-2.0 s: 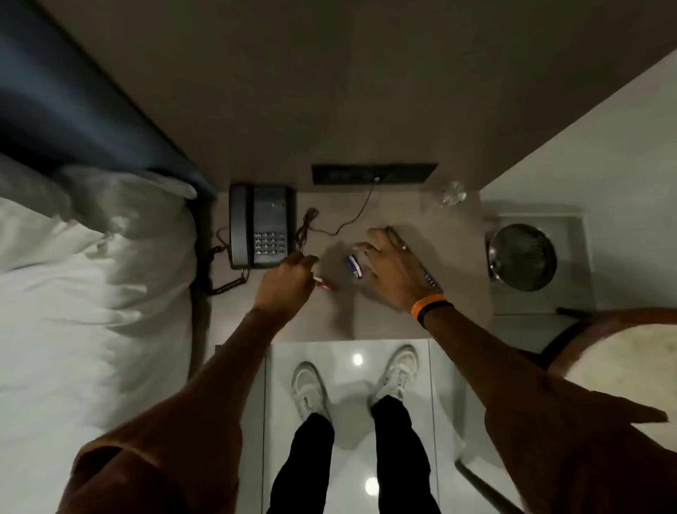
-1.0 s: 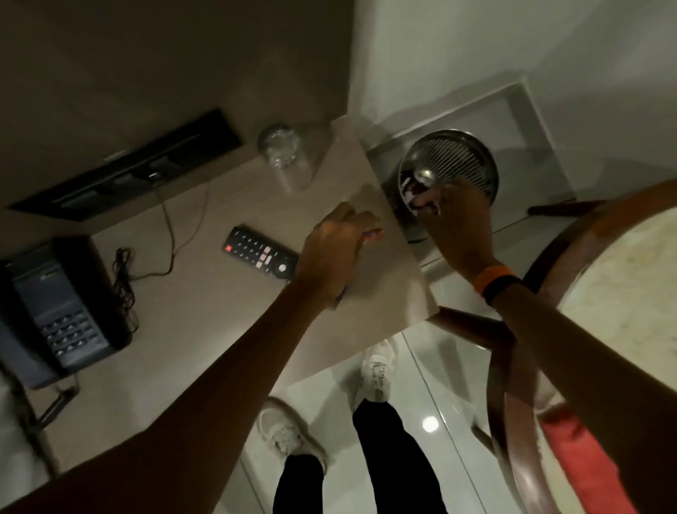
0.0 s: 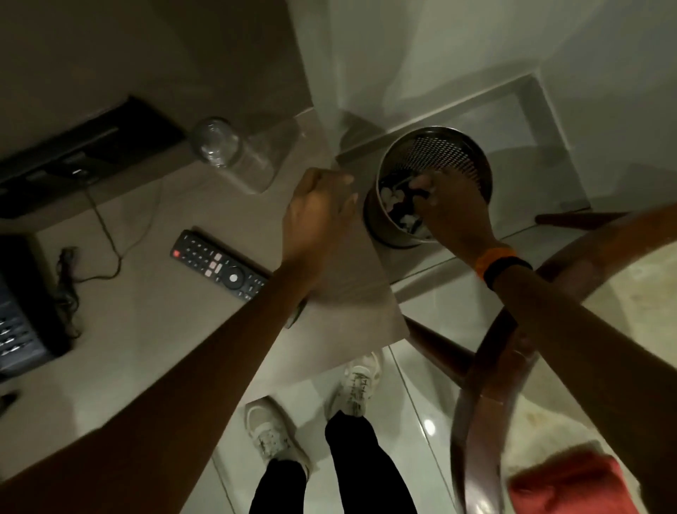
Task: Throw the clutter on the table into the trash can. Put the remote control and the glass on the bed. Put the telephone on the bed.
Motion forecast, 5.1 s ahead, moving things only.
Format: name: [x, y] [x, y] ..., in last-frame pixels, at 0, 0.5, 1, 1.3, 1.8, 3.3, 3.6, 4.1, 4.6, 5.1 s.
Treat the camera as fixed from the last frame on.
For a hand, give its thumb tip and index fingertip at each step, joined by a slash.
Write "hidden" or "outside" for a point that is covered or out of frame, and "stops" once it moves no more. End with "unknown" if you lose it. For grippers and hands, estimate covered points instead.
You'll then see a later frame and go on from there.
black remote control: [237, 279] [240, 283] [151, 349] outside outside hidden hidden hidden outside outside
clear drinking glass: [233, 155] [233, 155] [157, 210] outside outside outside stops
black corded telephone: [21, 307] [21, 307] [21, 307] [21, 307] [21, 307] [21, 307] [21, 307] outside outside outside
left hand: [352, 196]/[346, 180] [219, 305]/[224, 256] [163, 373]/[133, 349] outside outside outside outside outside outside outside
right hand: [417, 193]/[413, 188] [264, 204]/[279, 151] [150, 233]/[169, 211] outside outside outside [14, 340]/[19, 290] outside/[7, 280] outside outside

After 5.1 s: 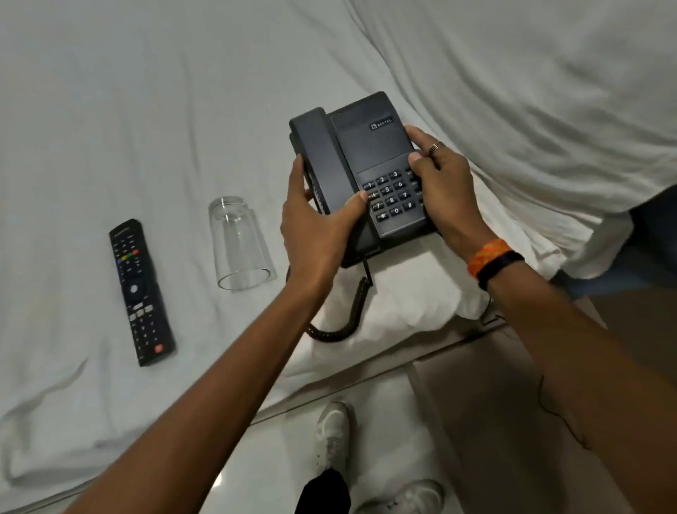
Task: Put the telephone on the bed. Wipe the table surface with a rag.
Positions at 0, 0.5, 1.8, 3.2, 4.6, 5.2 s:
black corded telephone: [362, 175] [357, 179] hidden [371, 219] [371, 219] hidden
red cleaning rag: hidden hidden outside [494, 432] [597, 395] [535, 469]
left hand: [367, 192]/[304, 154] [373, 213]/[313, 168] outside [436, 400]/[456, 372] [541, 400]/[550, 375] [467, 475]/[507, 445]
right hand: [414, 161]/[405, 133] [402, 184]/[416, 156] outside [475, 447]/[472, 415] [547, 421]/[557, 384] [524, 498]/[525, 457]

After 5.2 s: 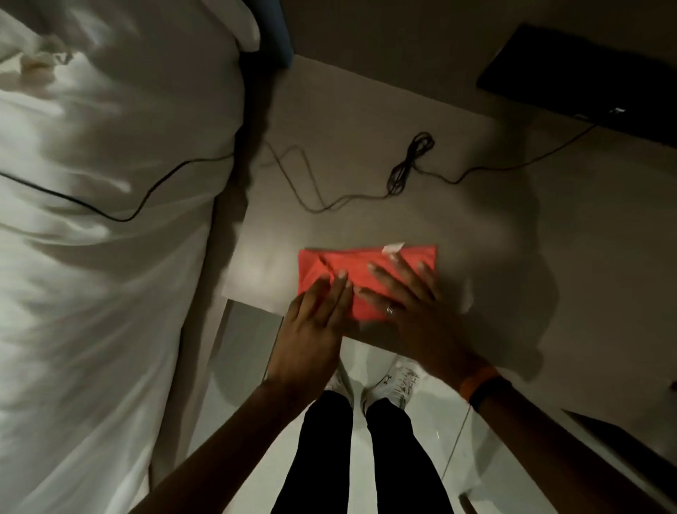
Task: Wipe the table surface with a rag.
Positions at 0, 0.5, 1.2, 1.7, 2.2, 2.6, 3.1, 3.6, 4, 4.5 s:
red cleaning rag: [367, 280] [434, 123] [452, 256] [463, 340] [561, 170] [625, 187] [573, 328] [594, 355] outside [676, 273]
left hand: [341, 334]/[348, 276] [412, 163]/[412, 122] [408, 308]/[419, 261] [392, 382]/[434, 349] [514, 206]/[527, 172] [575, 206]/[590, 180] [514, 356]/[537, 330] [537, 357]/[568, 326] [652, 239]/[661, 200] [630, 285]/[646, 250]
right hand: [397, 300]/[366, 271] [462, 161]/[435, 128] [452, 296]/[438, 260] [501, 382]/[463, 341] [572, 211]/[547, 170] [627, 231]/[610, 185] [570, 365]/[567, 326] [594, 374]/[597, 340] outside [658, 301]/[671, 267]

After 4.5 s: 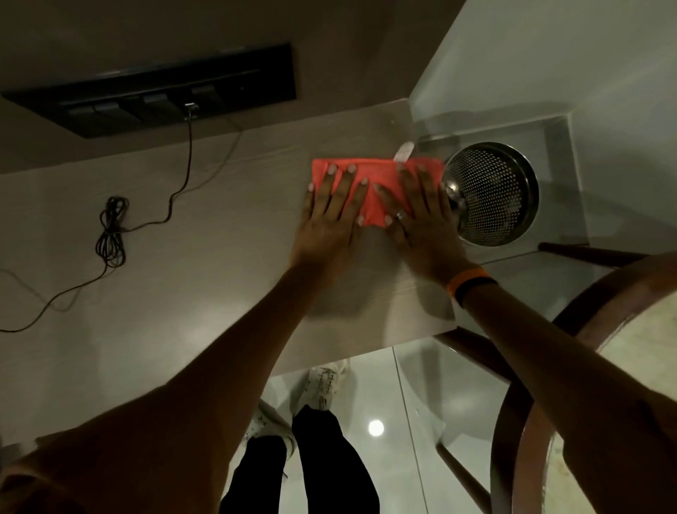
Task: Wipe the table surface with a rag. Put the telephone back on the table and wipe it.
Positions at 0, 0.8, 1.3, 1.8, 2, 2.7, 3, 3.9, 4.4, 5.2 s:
red cleaning rag: [378, 191] [391, 341] [243, 421] [186, 374] [184, 369] stops
left hand: [359, 218]/[356, 182] [352, 365]/[371, 332] [194, 384]/[188, 369] [176, 383]/[152, 341] [100, 412]/[52, 375] outside outside outside outside [170, 391]/[174, 361]
right hand: [391, 218]/[386, 185] [410, 385]/[399, 341] [280, 377]/[263, 365] [204, 378]/[200, 340] [127, 402]/[121, 356] outside outside [73, 286]/[90, 250] [86, 256]/[98, 222] [200, 375]/[201, 364]

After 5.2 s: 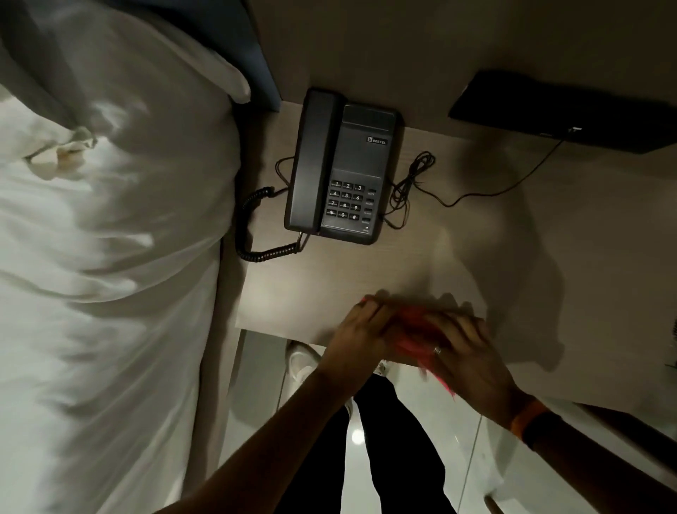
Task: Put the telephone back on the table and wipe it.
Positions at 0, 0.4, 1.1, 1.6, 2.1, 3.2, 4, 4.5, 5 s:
red cleaning rag: [415, 334] [326, 142] [321, 141] [309, 211] [338, 265] [365, 170] [356, 216] [353, 260] [464, 348]
left hand: [398, 352]/[405, 327] [304, 150]/[306, 119] [299, 229]/[288, 145] [293, 235]/[287, 220] [319, 255]/[322, 232] [299, 242]/[308, 149] [294, 233]/[312, 151] [298, 228]/[309, 145] [406, 310]/[416, 311]
right hand: [426, 350]/[416, 338] [345, 162]/[339, 119] [306, 228]/[315, 138] [309, 239]/[308, 215] [330, 255]/[333, 253] [340, 189]/[348, 124] [338, 252]/[338, 195] [351, 308]/[338, 265] [483, 320]/[451, 292]

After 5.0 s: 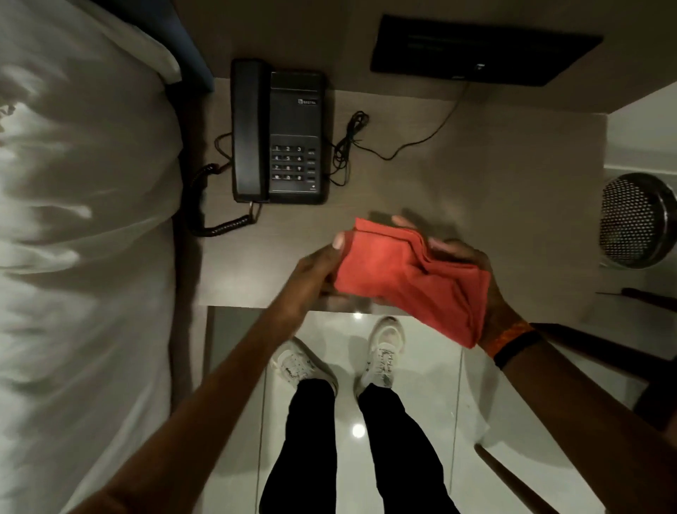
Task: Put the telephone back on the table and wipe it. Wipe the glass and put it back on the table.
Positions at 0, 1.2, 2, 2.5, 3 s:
clear drinking glass: hidden outside outside outside [345, 280]
left hand: [351, 245]/[364, 250] [186, 302]/[135, 267] outside outside [350, 264]/[340, 261]
right hand: [425, 246]/[395, 230] [205, 288]/[186, 235] outside outside [414, 310]/[395, 286]

